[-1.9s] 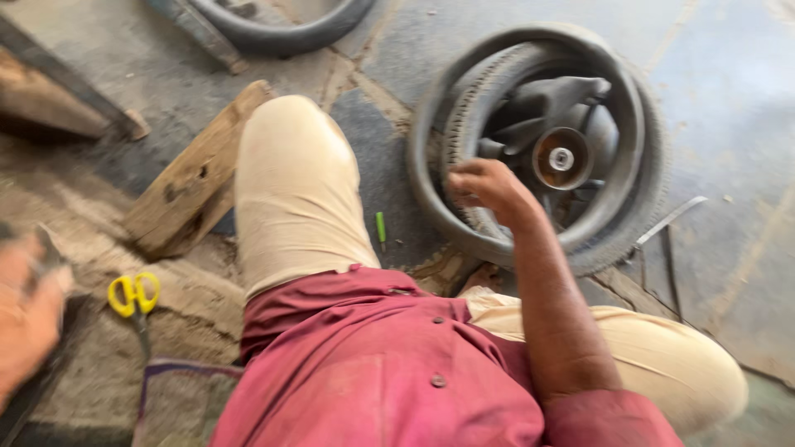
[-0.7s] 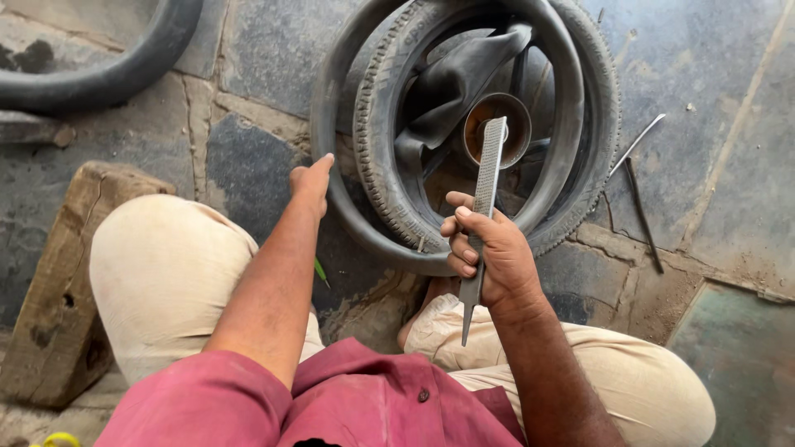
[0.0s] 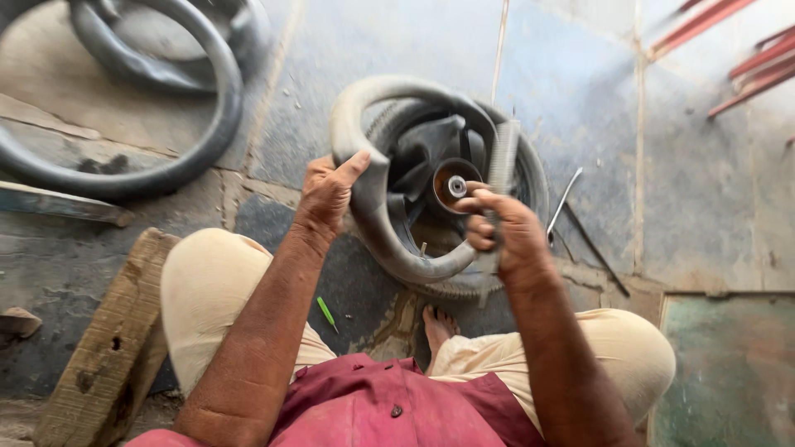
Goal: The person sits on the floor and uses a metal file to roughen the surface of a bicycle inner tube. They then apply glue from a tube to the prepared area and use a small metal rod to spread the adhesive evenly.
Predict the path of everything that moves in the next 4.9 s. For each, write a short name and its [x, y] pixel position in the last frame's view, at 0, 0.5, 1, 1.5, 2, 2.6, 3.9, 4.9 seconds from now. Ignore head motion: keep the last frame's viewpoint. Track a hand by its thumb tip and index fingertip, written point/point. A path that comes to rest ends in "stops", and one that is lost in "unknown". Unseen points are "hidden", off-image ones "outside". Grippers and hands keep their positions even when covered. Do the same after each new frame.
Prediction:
gray rubber inner tube: [349, 134] [311, 131] [197, 133] [208, 120] [201, 221] [208, 233] [179, 239] [196, 238]
flat metal file: [497, 205] [525, 201] [459, 130] [415, 105] [374, 93] [298, 210] [273, 233] [287, 221]
left hand: [365, 155]/[372, 158] [285, 94]/[299, 100] [125, 18]/[146, 1] [170, 113]/[175, 97] [248, 236]/[216, 227] [265, 253]/[245, 250] [265, 252]/[249, 250] [252, 251]/[240, 250]
right hand: [486, 193]/[475, 186] [514, 177]/[509, 177] [449, 131]/[449, 120] [404, 111]/[403, 106] [398, 143]/[386, 120] [376, 257]/[350, 216] [363, 268]/[330, 230] [359, 256]/[327, 218]

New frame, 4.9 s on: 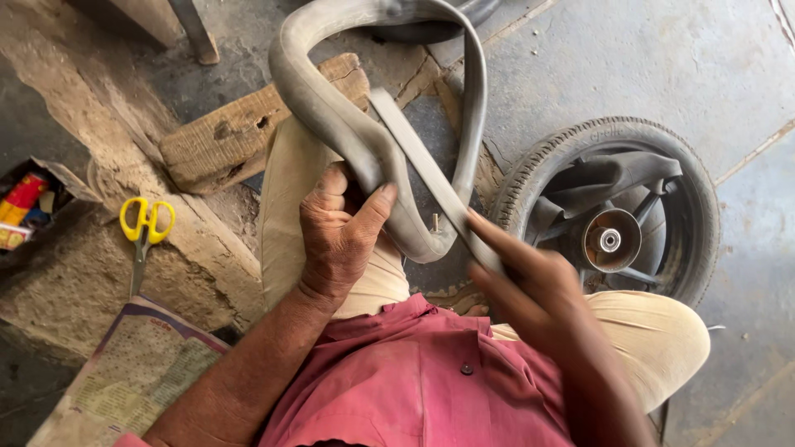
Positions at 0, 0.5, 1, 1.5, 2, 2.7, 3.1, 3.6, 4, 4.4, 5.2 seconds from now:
gray rubber inner tube: [352, 128] [353, 128] [353, 125] [358, 129] [350, 136] [349, 125] [343, 133] [345, 126] [353, 135] [340, 134] [334, 141]
flat metal file: [437, 184] [447, 198] [456, 226] [440, 213] [414, 182] [441, 223] [442, 206] [439, 228] [445, 227] [439, 195] [414, 167]
left hand: [392, 184]/[383, 174] [395, 186]/[388, 176] [394, 189]/[389, 179] [392, 191]/[393, 176] [395, 187]/[393, 182] [394, 189]/[384, 179] [385, 190]/[378, 176] [388, 187]/[381, 171] [387, 193]/[386, 187] [382, 189]/[377, 181] [373, 191]/[374, 176]
right hand: [472, 269]/[469, 212] [474, 281]/[473, 223] [491, 300]/[484, 244] [470, 290]/[469, 232] [455, 275]/[455, 219] [470, 295]/[463, 234] [480, 296]/[476, 240] [473, 304]/[466, 245] [476, 301]/[473, 243] [474, 284]/[471, 229] [464, 268]/[463, 215]

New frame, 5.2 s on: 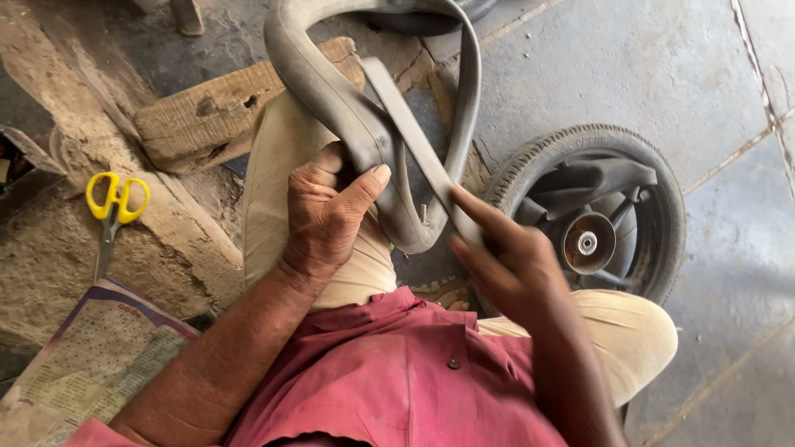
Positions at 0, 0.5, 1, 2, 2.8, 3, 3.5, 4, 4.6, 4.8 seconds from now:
gray rubber inner tube: [348, 115] [351, 112] [355, 109] [362, 106] [371, 104] [361, 111] [365, 112] [360, 103] [378, 98] [359, 107]
flat metal file: [422, 151] [441, 176] [455, 194] [435, 189] [454, 213] [410, 141] [419, 143] [432, 163] [455, 204] [413, 135]
left hand: [384, 171]/[386, 157] [385, 169]/[389, 154] [394, 181]/[393, 157] [399, 173]/[399, 159] [404, 172]/[400, 159] [398, 170]/[394, 157] [401, 167]/[393, 150] [399, 171]/[388, 155] [406, 171]/[401, 151] [393, 169]/[392, 143]
right hand: [467, 257]/[468, 204] [475, 273]/[474, 218] [481, 286]/[482, 226] [464, 272]/[465, 214] [479, 294]/[478, 234] [455, 246]/[458, 191] [466, 250]/[469, 196] [481, 266]/[479, 211] [486, 288]/[481, 226] [467, 244]/[464, 193]

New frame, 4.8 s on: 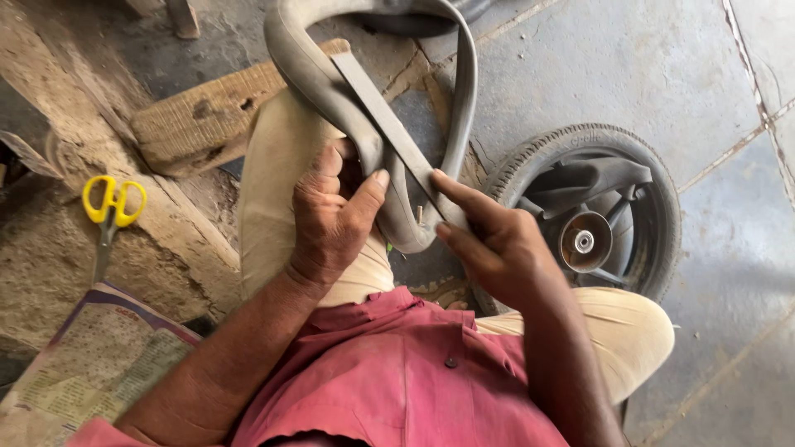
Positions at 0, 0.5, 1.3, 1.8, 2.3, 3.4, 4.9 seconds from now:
gray rubber inner tube: [344, 118] [343, 119] [337, 119] [337, 121] [333, 121] [330, 126] [345, 121]
flat metal file: [400, 143] [407, 154] [398, 144] [407, 150] [425, 175] [400, 172] [420, 172]
left hand: [381, 176]/[378, 152] [377, 178]/[375, 152] [371, 183]/[374, 159] [377, 185]/[370, 150] [375, 186]/[367, 156] [373, 184]/[373, 172] [376, 179]/[372, 165]
right hand: [457, 247]/[452, 197] [463, 252]/[458, 198] [451, 244]/[447, 194] [457, 248]/[457, 193] [475, 271]/[470, 216] [450, 266]/[449, 211] [461, 271]/[459, 213]

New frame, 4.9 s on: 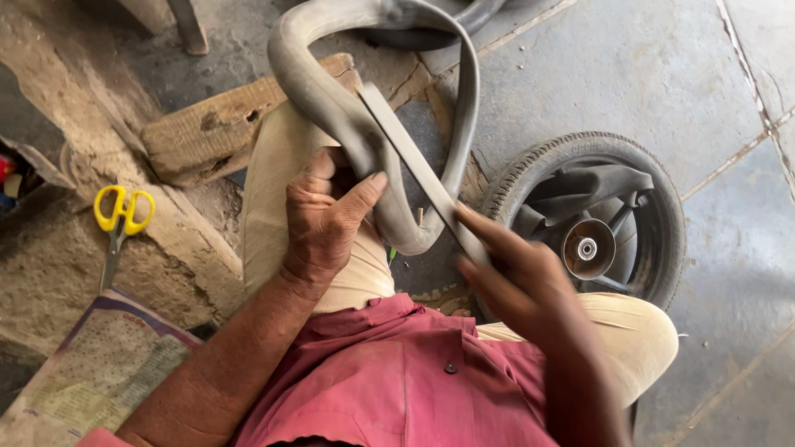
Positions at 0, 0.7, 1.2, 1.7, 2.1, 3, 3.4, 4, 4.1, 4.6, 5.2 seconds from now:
flat metal file: [422, 174] [408, 176] [400, 154] [400, 144] [405, 152] [404, 155] [398, 155] [418, 166] [436, 201] [437, 199] [395, 148]
right hand: [463, 270]/[461, 213] [453, 266]/[450, 212] [452, 251]/[448, 200] [452, 243]/[450, 190] [455, 250]/[454, 199] [448, 252]/[448, 195] [449, 252]/[447, 201] [462, 255]/[457, 201] [471, 279]/[465, 221] [467, 274]/[462, 217] [441, 241]/[441, 189]

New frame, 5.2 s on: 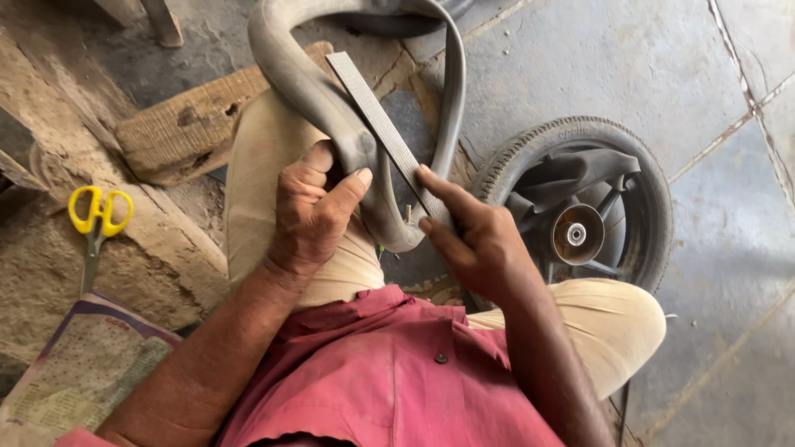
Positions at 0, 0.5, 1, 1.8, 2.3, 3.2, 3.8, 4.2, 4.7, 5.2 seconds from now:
gray rubber inner tube: [333, 117] [326, 117] [324, 118] [332, 117] [334, 115] [336, 113] [354, 110] [343, 113] stops
flat metal file: [390, 139] [385, 139] [404, 154] [394, 145] [405, 154] [411, 163] [431, 210] [435, 194] [433, 208] [425, 204]
left hand: [366, 176]/[368, 160] [354, 173]/[359, 152] [352, 175]/[355, 149] [356, 176]/[366, 154] [355, 171]/[363, 155] [367, 172]/[366, 151] stops
right hand: [437, 234]/[437, 181] [439, 236]/[436, 184] [449, 246]/[444, 189] [442, 241]/[440, 189] [451, 248]/[448, 195] [452, 256]/[450, 201] [462, 284]/[455, 226] [468, 281]/[464, 221] [465, 284]/[460, 223] [462, 281]/[456, 222]

